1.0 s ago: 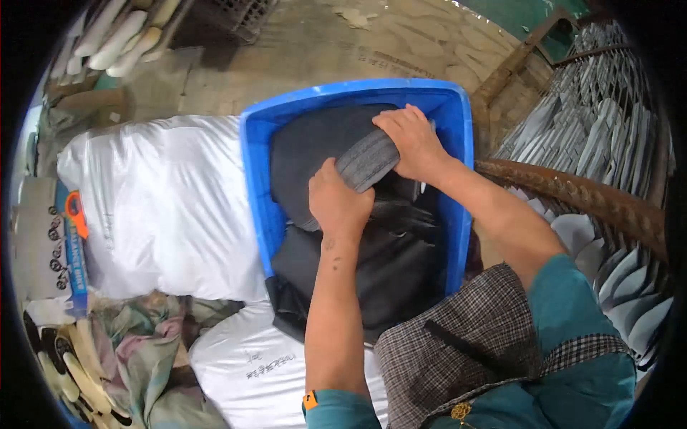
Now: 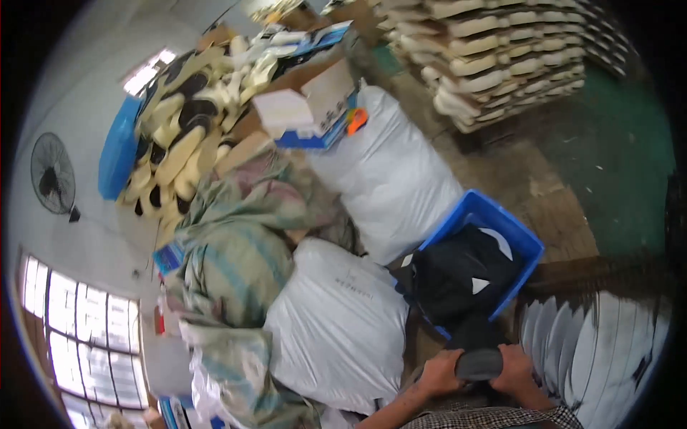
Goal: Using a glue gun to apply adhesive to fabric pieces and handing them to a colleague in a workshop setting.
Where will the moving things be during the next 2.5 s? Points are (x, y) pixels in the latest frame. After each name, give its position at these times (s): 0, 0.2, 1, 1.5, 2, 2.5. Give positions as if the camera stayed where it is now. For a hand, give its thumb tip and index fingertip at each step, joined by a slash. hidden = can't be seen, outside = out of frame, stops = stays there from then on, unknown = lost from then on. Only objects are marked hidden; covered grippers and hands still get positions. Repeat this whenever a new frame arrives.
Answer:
stack of black and grey fabric pieces: (478, 358) (482, 391) outside hidden hidden hidden
left hand: (464, 376)/(463, 348) (456, 405)/(465, 380) outside unknown
right hand: (496, 374)/(504, 346) (479, 415)/(497, 391) outside unknown

